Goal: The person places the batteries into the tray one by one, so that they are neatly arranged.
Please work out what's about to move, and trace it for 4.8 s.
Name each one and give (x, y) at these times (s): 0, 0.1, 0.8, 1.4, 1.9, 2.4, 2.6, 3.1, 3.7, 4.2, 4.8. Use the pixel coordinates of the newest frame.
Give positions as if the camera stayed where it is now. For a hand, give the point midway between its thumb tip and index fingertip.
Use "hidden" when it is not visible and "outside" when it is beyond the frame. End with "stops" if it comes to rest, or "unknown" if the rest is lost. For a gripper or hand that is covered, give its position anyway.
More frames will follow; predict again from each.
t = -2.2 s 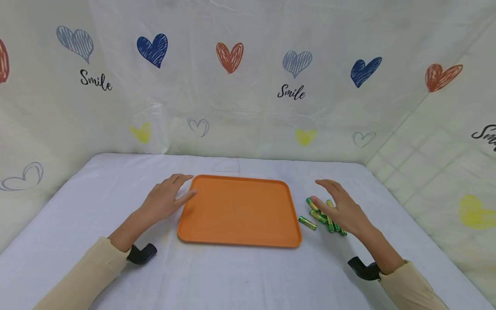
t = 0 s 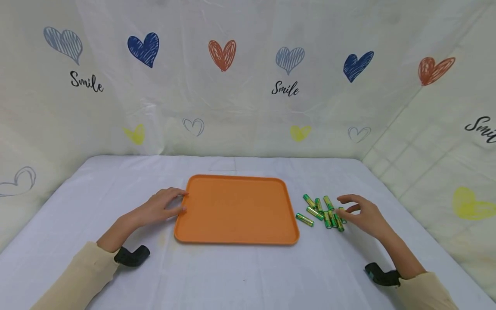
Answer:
green and gold battery: (343, 214) (343, 214) (343, 214) (343, 215) (344, 214) (344, 211) (343, 208) (340, 204) (326, 205) (318, 202) (308, 200)
right hand: (344, 206) (345, 207) (348, 213) (348, 217) (350, 215) (350, 213) (348, 210) (344, 206) (331, 207) (323, 205) (313, 202)

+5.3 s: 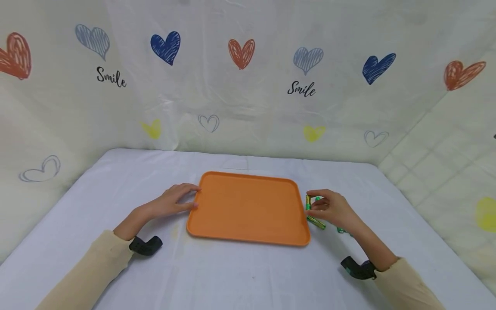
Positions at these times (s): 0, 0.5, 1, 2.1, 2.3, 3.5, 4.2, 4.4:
green and gold battery: (308, 202) (296, 199) (284, 197) (263, 192) (260, 192) (236, 189) (223, 188) (221, 187)
right hand: (313, 204) (303, 200) (290, 198) (268, 193) (266, 193) (241, 190) (228, 189) (226, 188)

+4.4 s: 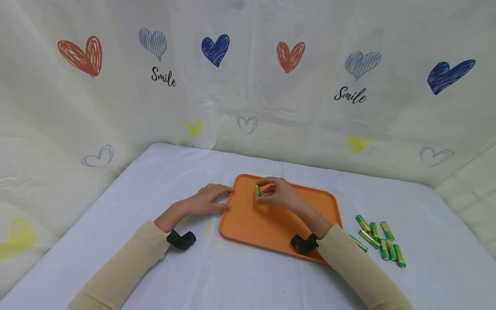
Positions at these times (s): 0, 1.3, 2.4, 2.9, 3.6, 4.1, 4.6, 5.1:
green and gold battery: (257, 191) (241, 189) (233, 191) (233, 193) (238, 192) stops
right hand: (263, 193) (246, 189) (239, 192) (239, 192) (246, 191) (252, 191) (262, 190) (272, 192)

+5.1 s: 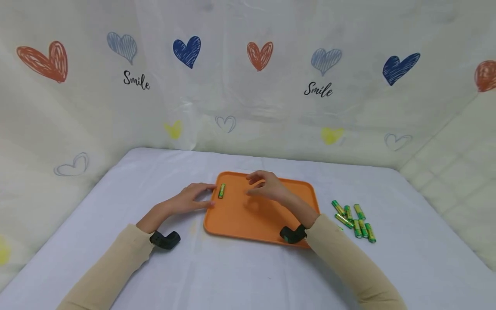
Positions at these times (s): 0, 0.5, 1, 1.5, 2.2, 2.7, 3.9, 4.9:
right hand: (253, 186) (266, 190) (282, 197) (299, 200) (324, 200) (343, 206) (375, 219) (375, 234)

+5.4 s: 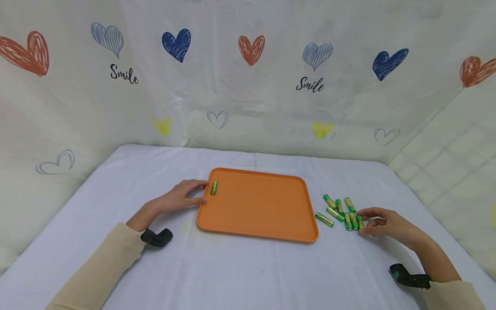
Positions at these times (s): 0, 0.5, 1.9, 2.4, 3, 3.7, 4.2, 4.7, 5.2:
green and gold battery: (360, 223) (361, 221) (335, 209) (327, 202) (314, 196) (301, 190) (292, 185) (281, 183) (271, 178)
right hand: (367, 223) (368, 222) (341, 209) (333, 204) (321, 197) (309, 191) (299, 187) (288, 184) (277, 179)

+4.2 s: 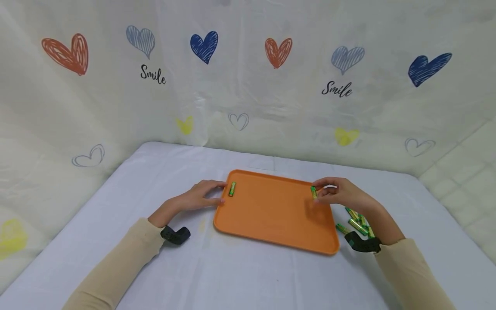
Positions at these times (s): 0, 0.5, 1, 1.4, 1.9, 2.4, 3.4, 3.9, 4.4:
green and gold battery: (314, 193) (303, 190) (292, 184) (283, 181) (270, 180) (259, 182) (243, 188) (236, 187) (232, 189)
right hand: (321, 195) (309, 191) (298, 185) (289, 181) (276, 181) (266, 183) (249, 188) (242, 186) (238, 188)

